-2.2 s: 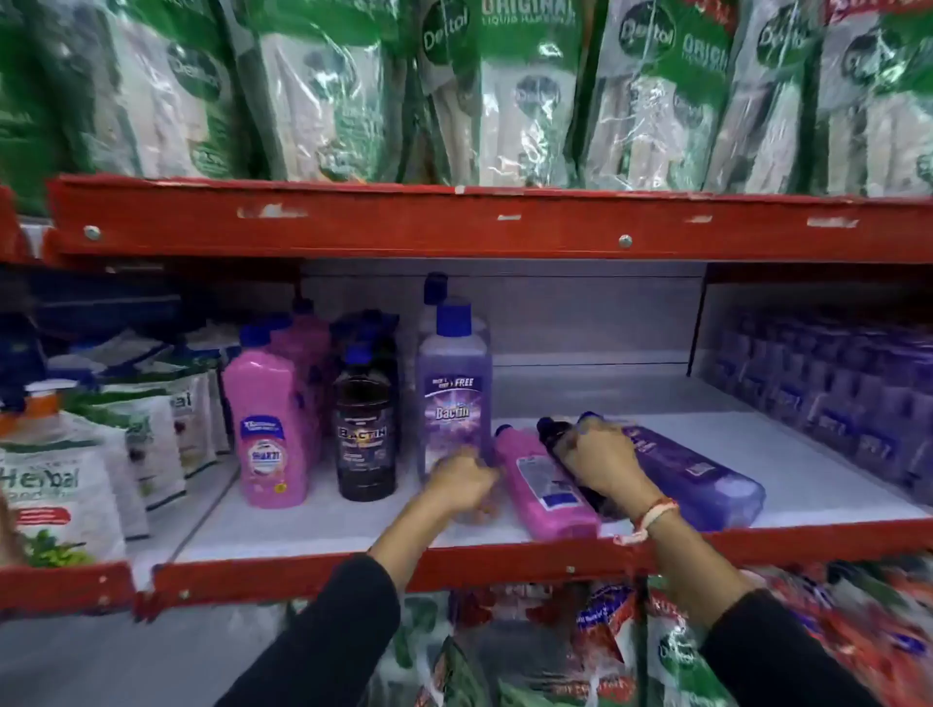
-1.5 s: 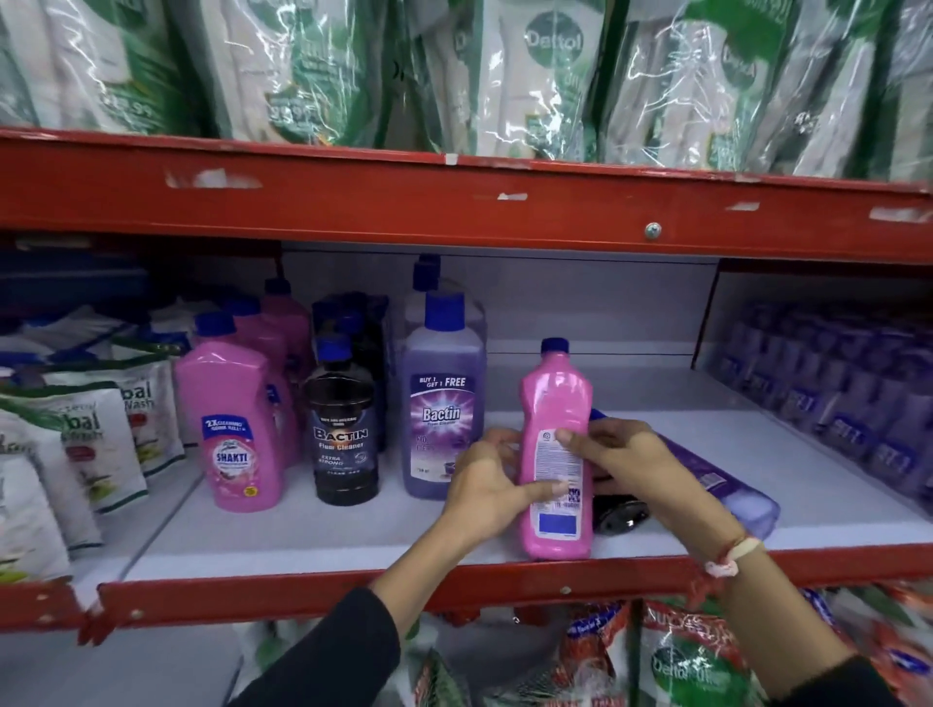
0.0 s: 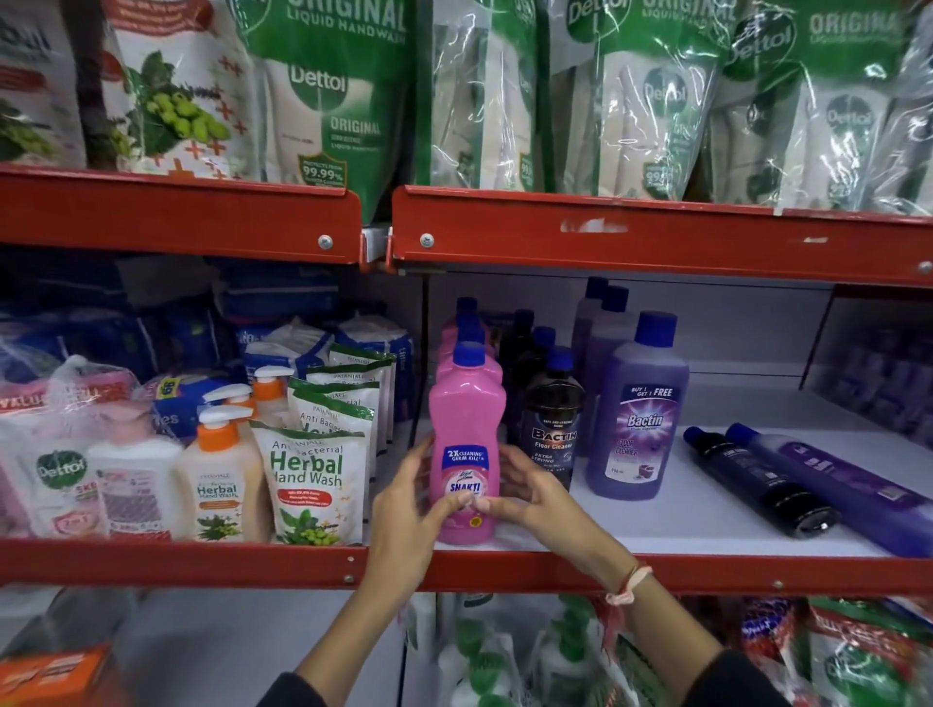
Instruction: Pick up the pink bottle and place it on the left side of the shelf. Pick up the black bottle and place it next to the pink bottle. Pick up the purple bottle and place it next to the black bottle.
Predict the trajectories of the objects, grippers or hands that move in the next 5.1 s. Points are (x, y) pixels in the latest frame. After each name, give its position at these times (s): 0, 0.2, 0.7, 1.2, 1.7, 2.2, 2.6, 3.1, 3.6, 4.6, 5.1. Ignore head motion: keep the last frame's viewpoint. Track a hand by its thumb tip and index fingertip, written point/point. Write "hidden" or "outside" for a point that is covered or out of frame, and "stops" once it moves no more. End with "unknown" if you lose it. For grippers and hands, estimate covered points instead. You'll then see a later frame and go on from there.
black Bactin floor cleaner bottle: (758, 480) (758, 480) (758, 480) (766, 485) (725, 429) (573, 448) (572, 457) (561, 453) stops
purple Bactin floor cleaner bottle: (845, 488) (845, 488) (845, 488) (845, 488) (845, 488) (845, 488) (845, 488) (845, 488) (845, 488) (834, 493) (789, 447)
left hand: (472, 494)/(438, 432) (469, 487)/(424, 428) (676, 471)/(668, 460) (798, 509)/(756, 504) (717, 514)/(683, 452) (571, 534)/(551, 473) (576, 529)/(552, 498) (564, 517)/(531, 469) (559, 512)/(518, 461) (871, 497)/(824, 490) (811, 501)/(752, 414)
right hand: (474, 506)/(477, 449) (477, 505)/(482, 448) (743, 466)/(731, 460) (789, 493)/(795, 507) (753, 496)/(762, 458) (595, 509)/(617, 471) (592, 508)/(606, 487) (578, 523)/(569, 469) (581, 520)/(572, 479) (845, 465)/(863, 506) (831, 475)/(810, 448)

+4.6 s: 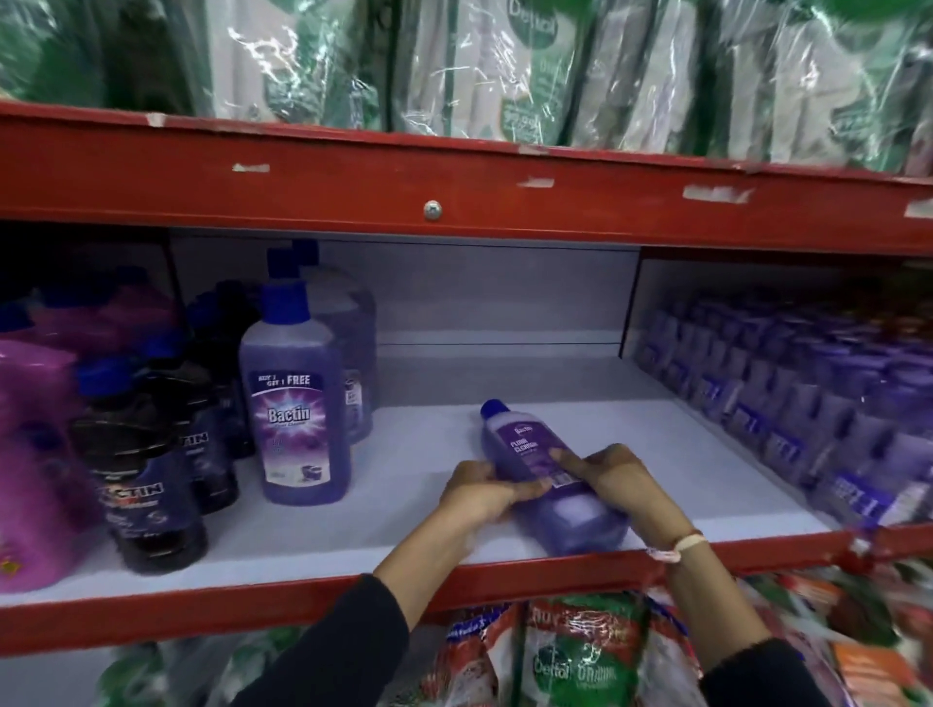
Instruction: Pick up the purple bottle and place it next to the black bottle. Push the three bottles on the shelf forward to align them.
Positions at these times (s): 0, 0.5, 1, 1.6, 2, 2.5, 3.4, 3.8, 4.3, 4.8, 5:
pink Shakti bottle with blue cap: (23, 481) (23, 481) (23, 481) (23, 481) (23, 481) (23, 481) outside stops
black Bactin floor cleaner bottle: (138, 469) (138, 469) (138, 469) (138, 469) (138, 469) (138, 469) (138, 469) (138, 469) (120, 480) (76, 503) (74, 506)
purple Bactin floor cleaner bottle: (548, 478) (445, 439) (280, 444) (263, 446) (283, 442) (271, 437) stops
left hand: (552, 485)/(529, 477) (434, 505)/(402, 401) (258, 515)/(195, 408) (212, 493)/(216, 464) (262, 523)/(219, 448) (179, 542)/(185, 480) outside outside outside/(87, 481) outside/(55, 499) outside
right hand: (551, 448)/(571, 491) (445, 474)/(472, 437) (272, 506)/(327, 441) (203, 555)/(288, 440) (281, 527)/(302, 458) (293, 516)/(331, 456) outside (71, 547)/(96, 506) (93, 559)/(157, 466) (67, 578)/(142, 485) (104, 568)/(170, 499)

